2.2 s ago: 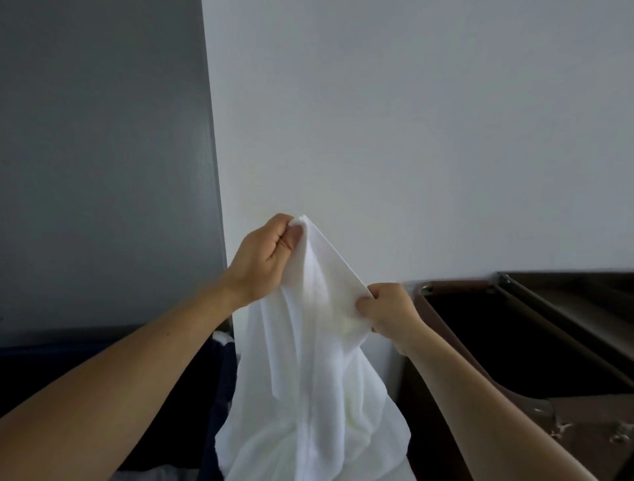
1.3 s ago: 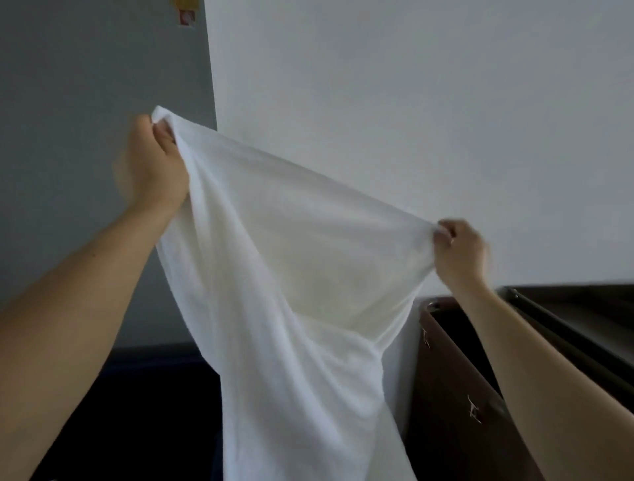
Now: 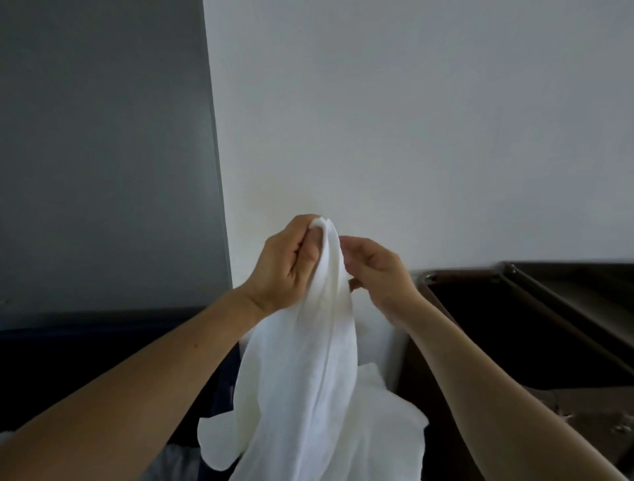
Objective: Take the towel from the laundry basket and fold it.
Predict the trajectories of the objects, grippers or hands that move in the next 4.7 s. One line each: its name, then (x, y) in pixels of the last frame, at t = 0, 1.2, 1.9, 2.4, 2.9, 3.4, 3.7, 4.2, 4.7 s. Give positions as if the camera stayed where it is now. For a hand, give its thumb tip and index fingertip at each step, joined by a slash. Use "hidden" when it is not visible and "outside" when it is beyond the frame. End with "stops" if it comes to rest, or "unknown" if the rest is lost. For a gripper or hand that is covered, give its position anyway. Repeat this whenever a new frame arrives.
white towel: (312, 382) (338, 352) (297, 429) (311, 430) (303, 350) (312, 391) (309, 399) (313, 404) (334, 346)
left hand: (314, 227)/(325, 230) (207, 173)/(224, 192) (236, 216)/(237, 237) (244, 282)/(240, 303) (201, 174)/(222, 191) (326, 270)/(325, 282) (334, 265)/(332, 277) (344, 268)/(335, 284) (365, 219)/(354, 229)
right hand: (344, 260)/(333, 245) (330, 117)/(343, 130) (318, 354)/(326, 349) outside (329, 218)/(348, 228) (322, 261)/(341, 268) (342, 257)/(339, 268) (339, 269)/(346, 280) (370, 191)/(379, 198)

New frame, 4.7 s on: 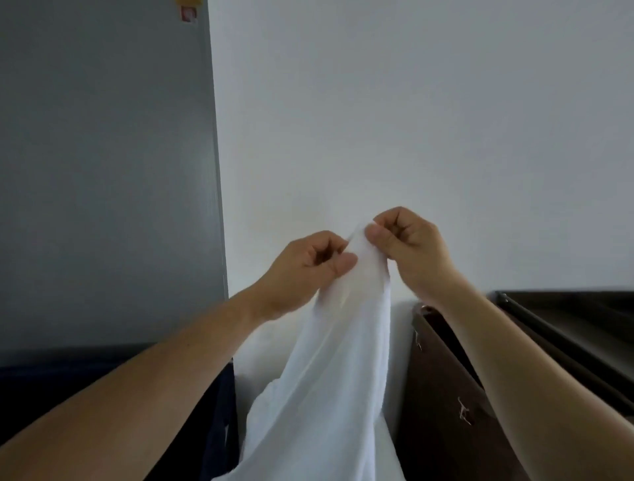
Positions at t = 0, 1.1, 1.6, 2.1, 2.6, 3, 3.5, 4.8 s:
white towel: (332, 377) (344, 328) (341, 327) (345, 341) (320, 377) (338, 393) (336, 322) (336, 417)
left hand: (358, 255)/(348, 264) (340, 248)/(327, 268) (288, 294)/(286, 306) (267, 289)/(272, 291) (317, 261)/(316, 272) (332, 300)/(333, 305) (248, 296)/(248, 302) (322, 309)/(340, 320)
right hand: (362, 229)/(370, 236) (378, 168)/(379, 167) (414, 122)/(411, 125) (436, 133)/(436, 146) (336, 257)/(340, 256) (350, 276)/(361, 281) (404, 145)/(412, 154) (337, 300)/(339, 309)

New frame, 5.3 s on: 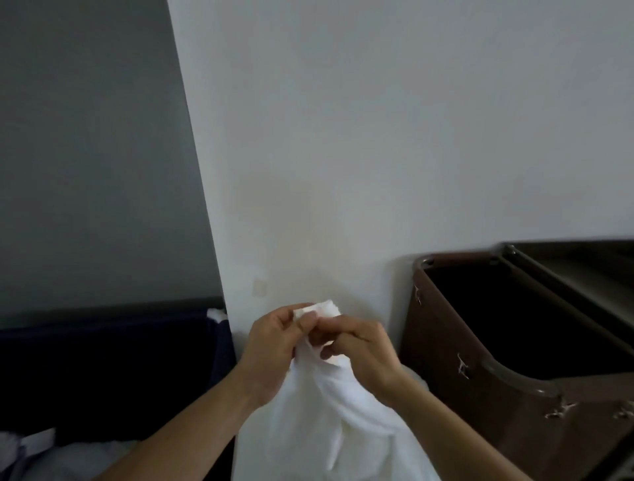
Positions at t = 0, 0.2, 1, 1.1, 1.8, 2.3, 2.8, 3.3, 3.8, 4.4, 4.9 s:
white towel: (342, 417) (354, 413) (315, 319) (300, 318) (279, 379) (308, 304) outside outside (325, 247) outside outside
left hand: (315, 315)/(325, 311) (304, 327)/(312, 319) (225, 150)/(235, 147) (193, 159)/(198, 153) (182, 263)/(179, 269) (94, 71)/(95, 76) unknown
right hand: (336, 343)/(310, 335) (356, 321)/(338, 292) (354, 277)/(350, 261) (382, 284)/(389, 278) (384, 295)/(394, 276) (517, 31)/(527, 23) unknown

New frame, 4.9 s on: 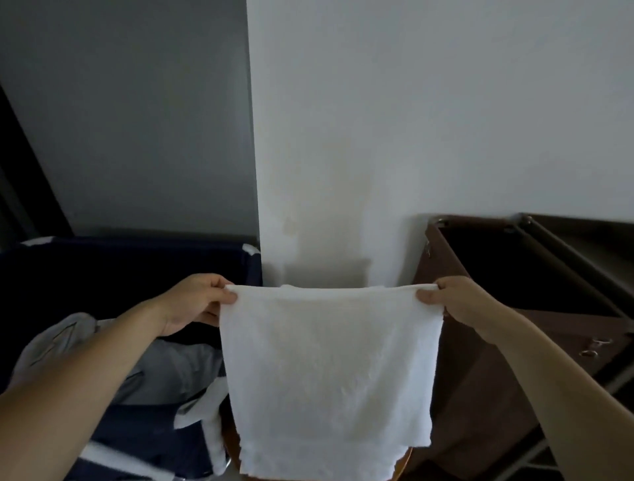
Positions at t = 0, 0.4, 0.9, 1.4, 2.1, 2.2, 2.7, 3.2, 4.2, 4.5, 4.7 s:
white towel: (330, 372) (335, 368) (339, 353) (337, 372) (334, 349) (334, 347) (332, 349) (332, 348) (342, 354) stops
left hand: (235, 297)/(238, 297) (282, 313)/(282, 315) (283, 272)/(286, 275) (282, 297)/(275, 299) (270, 371)/(265, 377) (270, 367)/(267, 368) (266, 375)/(256, 388) (266, 375)/(250, 382) (304, 377)/(295, 349) (251, 325)/(242, 303) (194, 319)/(189, 304)
right hand: (416, 294)/(421, 303) (379, 318)/(382, 323) (389, 273)/(387, 278) (380, 305)/(390, 309) (393, 378)/(403, 380) (395, 377)/(403, 384) (397, 375)/(409, 393) (394, 362)/(408, 379) (342, 366)/(352, 342) (272, 330)/(285, 305) (209, 320)/(222, 294)

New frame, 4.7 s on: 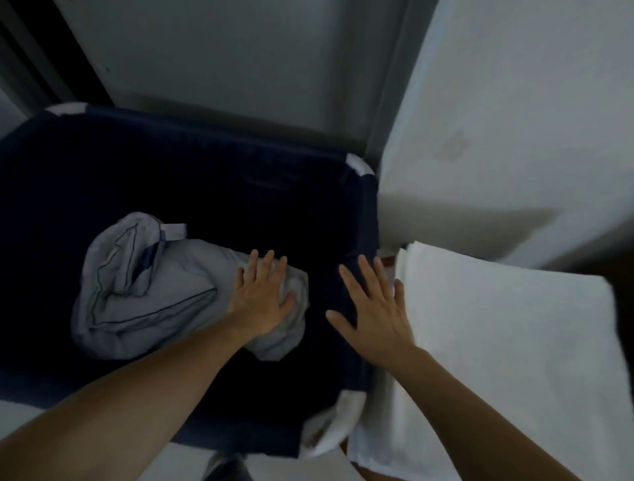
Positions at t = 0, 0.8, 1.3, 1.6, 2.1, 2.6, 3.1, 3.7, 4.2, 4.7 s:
white towel: (282, 335) (282, 335) (286, 325) (275, 315) (275, 296) (274, 281) (308, 226) outside (502, 373) (501, 377)
left hand: (298, 289)/(282, 254) (243, 265)/(239, 252) (236, 269)/(231, 258) (237, 273)/(233, 249) (246, 230)/(251, 222) (195, 178)/(200, 186) (240, 173)/(235, 125) unknown
right hand: (329, 309)/(344, 263) (255, 279)/(279, 258) (260, 279)/(268, 278) (260, 272)/(264, 279) (244, 256)/(259, 242) (295, 235)/(301, 217) (430, 91)/(423, 82) unknown

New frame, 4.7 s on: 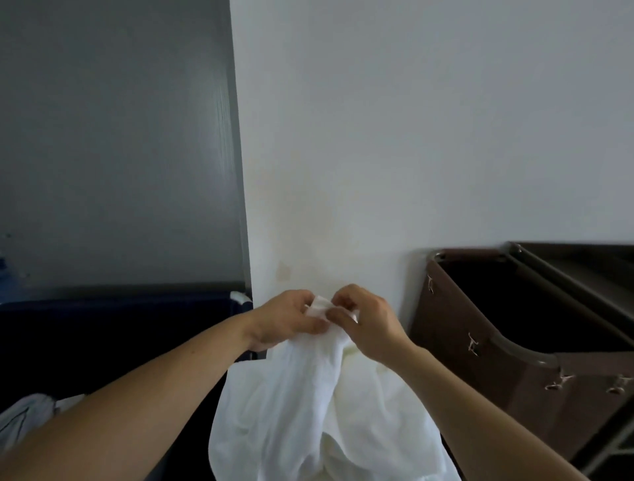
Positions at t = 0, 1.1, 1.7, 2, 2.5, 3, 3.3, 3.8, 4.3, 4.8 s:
white towel: (322, 407) (310, 384) (316, 359) (350, 311) (358, 311) (353, 317) (343, 312) (324, 338) (366, 247) (320, 321)
left hand: (328, 325)/(324, 315) (317, 296)/(334, 299) (332, 264)/(331, 275) (310, 263)/(314, 261) (310, 285)/(313, 265) (297, 294)/(294, 309) (279, 255)/(267, 280) (345, 262)/(334, 274) (296, 187)/(280, 200) (257, 284)/(257, 284)
right hand: (329, 310)/(334, 303) (333, 288)/(336, 289) (362, 220)/(363, 226) (420, 121)/(417, 135) (445, 126)/(443, 139) (445, 139)/(444, 150) (448, 152)/(447, 161) (356, 244)/(365, 253) (419, 65)/(424, 78) (387, 211)/(394, 222)

